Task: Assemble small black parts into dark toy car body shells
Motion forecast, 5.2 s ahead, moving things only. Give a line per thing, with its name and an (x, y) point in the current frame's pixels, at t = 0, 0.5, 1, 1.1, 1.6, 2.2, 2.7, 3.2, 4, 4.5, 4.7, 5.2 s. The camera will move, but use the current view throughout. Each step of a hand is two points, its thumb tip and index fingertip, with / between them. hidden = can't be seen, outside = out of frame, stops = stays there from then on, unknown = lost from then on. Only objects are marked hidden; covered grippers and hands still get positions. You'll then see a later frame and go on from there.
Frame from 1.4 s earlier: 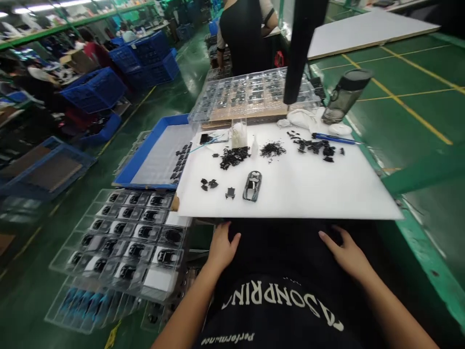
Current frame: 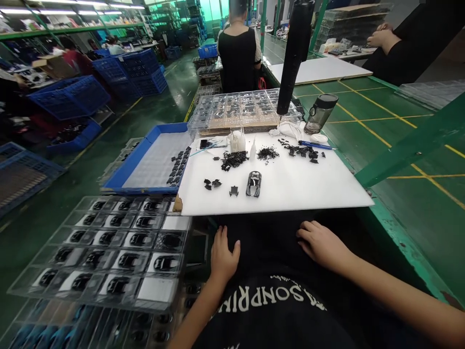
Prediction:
dark toy car body shell: (254, 184) (254, 184) (254, 184) (254, 184) (249, 177) (272, 170) (278, 171) (280, 175) (288, 177) stops
small black plastic panel: (234, 191) (234, 191) (234, 191) (234, 191) (234, 191) (234, 191) (234, 191) (233, 193) (252, 183) stops
left hand: (234, 241)/(225, 227) (236, 236)/(222, 224) (249, 231)/(234, 221) (248, 232)/(233, 224) (240, 234)/(228, 229) (239, 237)/(231, 230) (232, 245)/(233, 236) (231, 200)/(237, 193) (249, 188)/(248, 186) stops
right hand: (300, 239)/(296, 237) (306, 229)/(314, 223) (295, 227)/(311, 231) (284, 210)/(295, 210) (250, 182)/(260, 172) (277, 163)/(260, 169) (276, 165)/(261, 171) (280, 169)/(266, 173) (286, 172)/(269, 175) stops

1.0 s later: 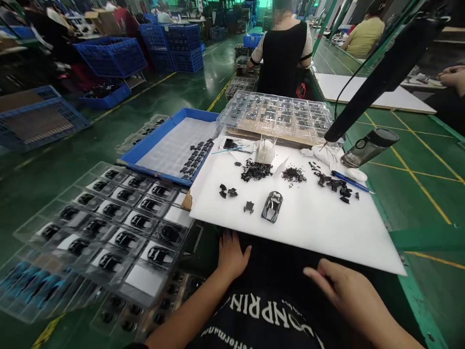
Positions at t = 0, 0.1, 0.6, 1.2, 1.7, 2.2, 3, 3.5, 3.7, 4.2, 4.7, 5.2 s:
dark toy car body shell: (272, 207) (272, 207) (268, 198) (298, 200) (307, 205) (307, 209) (315, 214) stops
small black plastic panel: (248, 207) (248, 207) (248, 207) (248, 207) (248, 207) (246, 208) (269, 204) (270, 205) (268, 205) (269, 204) stops
left hand: (248, 246)/(234, 230) (246, 246)/(233, 231) (238, 245)/(226, 235) (236, 248)/(229, 237) (230, 260)/(232, 249) (241, 214)/(250, 208) (265, 209)/(263, 205) (265, 210)/(265, 208) (263, 211)/(262, 207) (262, 210)/(264, 205) (265, 211)/(274, 206) (264, 210)/(267, 205)
right hand: (303, 266)/(319, 276) (295, 242)/(306, 246) (266, 201)/(279, 191) (303, 190)/(281, 191) (301, 193)/(283, 194) (305, 198)/(286, 197) (310, 203)/(290, 201) (309, 203)/(290, 200) (311, 203)/(294, 200) (309, 203)/(294, 202) (309, 203)/(294, 201) (307, 206)/(290, 201)

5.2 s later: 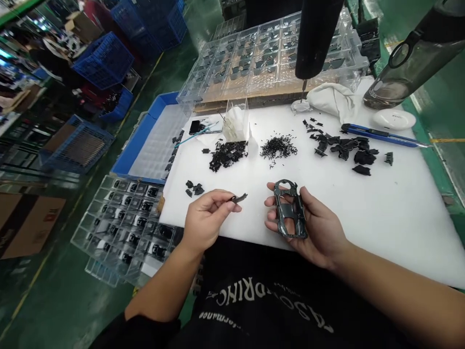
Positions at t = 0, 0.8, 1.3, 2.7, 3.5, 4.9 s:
left hand: (234, 206)/(234, 200) (286, 225)/(285, 230) (284, 226)/(284, 230) (284, 226)/(286, 231) (285, 226)/(290, 227) (286, 236)/(292, 224)

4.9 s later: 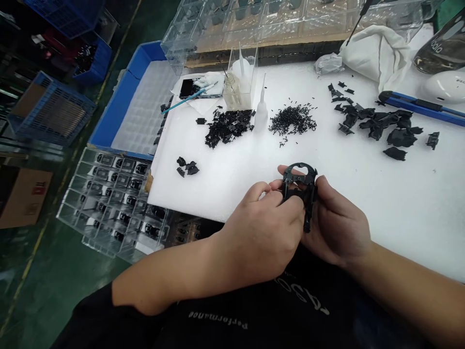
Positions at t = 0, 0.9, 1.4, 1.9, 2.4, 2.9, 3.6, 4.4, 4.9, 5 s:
dark toy car body shell: (299, 192) (295, 198) (295, 199) (285, 205) (283, 208) (283, 208) (286, 208) (287, 205) (289, 211) (289, 210)
left hand: (293, 226)/(299, 212) (281, 233)/(297, 217) (285, 230)/(298, 218) (288, 237)/(276, 168) (283, 240)/(279, 177) (282, 240)/(279, 176) (286, 243)/(284, 177) (289, 238)/(287, 176) (294, 253)/(293, 178) (299, 259)/(293, 173)
right hand: (314, 173)/(284, 169) (312, 176)/(290, 172) (312, 178)/(289, 173) (298, 182)/(271, 179) (276, 208)/(271, 206) (279, 211)/(273, 208) (279, 214)/(274, 208) (278, 204)/(271, 200) (278, 206)/(273, 218) (278, 205)/(270, 213)

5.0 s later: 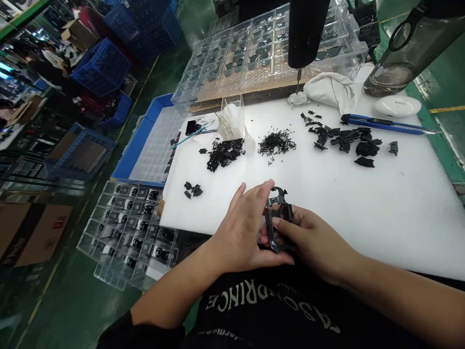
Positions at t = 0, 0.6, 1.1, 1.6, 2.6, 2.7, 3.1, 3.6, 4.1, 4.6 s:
dark toy car body shell: (279, 219) (311, 234) (321, 238) (298, 223) (278, 210) (279, 211) (276, 210) (274, 209) stops
left hand: (296, 266)/(272, 186) (362, 316)/(315, 162) outside/(341, 165) (318, 292)/(297, 175) (271, 223)/(270, 183) (272, 223)/(271, 183) (269, 223)/(268, 183) (266, 223)/(265, 184) (263, 221)/(264, 183) (258, 211)/(264, 180)
right hand: (271, 216)/(265, 224) (292, 234)/(291, 239) (301, 242)/(301, 248) (285, 231)/(290, 239) (284, 210)/(282, 218) (284, 210)/(284, 219) (282, 210)/(279, 215) (280, 209)/(277, 216) (278, 209)/(275, 216) (276, 209)/(276, 213)

